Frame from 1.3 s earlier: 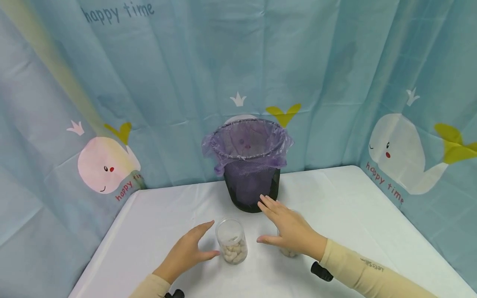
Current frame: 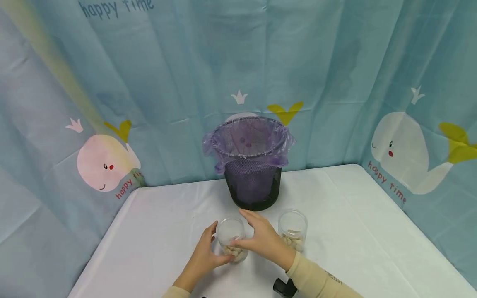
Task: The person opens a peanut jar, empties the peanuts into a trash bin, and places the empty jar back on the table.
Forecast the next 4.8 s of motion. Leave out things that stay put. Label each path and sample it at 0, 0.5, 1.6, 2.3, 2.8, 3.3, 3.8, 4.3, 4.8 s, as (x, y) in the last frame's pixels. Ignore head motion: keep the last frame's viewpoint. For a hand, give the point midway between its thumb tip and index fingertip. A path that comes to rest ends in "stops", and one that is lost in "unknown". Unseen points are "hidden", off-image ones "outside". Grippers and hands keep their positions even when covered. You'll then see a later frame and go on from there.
clear plastic peanut jar: (233, 241) (232, 240) (231, 237) (234, 229) (239, 221) (241, 217) stops
clear round jar lid: (230, 230) (231, 230) (230, 229) (236, 220) (243, 211) (248, 208) (250, 208) (254, 209) (254, 211)
left hand: (220, 240) (224, 242) (228, 244) (231, 233) (233, 225) (235, 222) stops
right hand: (229, 228) (226, 228) (224, 230) (230, 219) (237, 211) (242, 207) (246, 207) stops

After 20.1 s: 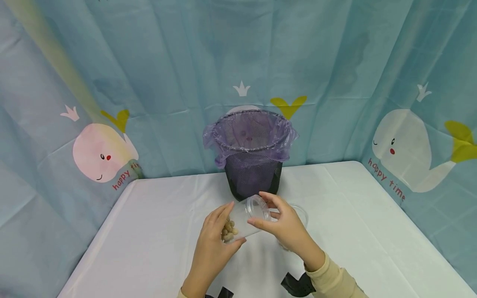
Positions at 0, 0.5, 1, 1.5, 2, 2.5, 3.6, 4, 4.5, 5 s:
clear plastic peanut jar: (243, 220) (243, 220) (241, 219) (231, 216) (217, 212) (210, 209) stops
clear round jar lid: (259, 210) (260, 210) (259, 210) (259, 210) (254, 214) (248, 221) (241, 230) (243, 233) (244, 236) (244, 237)
left hand: (234, 224) (235, 224) (233, 223) (223, 222) (207, 216) (199, 214) stops
right hand: (250, 206) (249, 207) (251, 206) (249, 209) (243, 214) (236, 220) (232, 230) (233, 234) (235, 237) (236, 239)

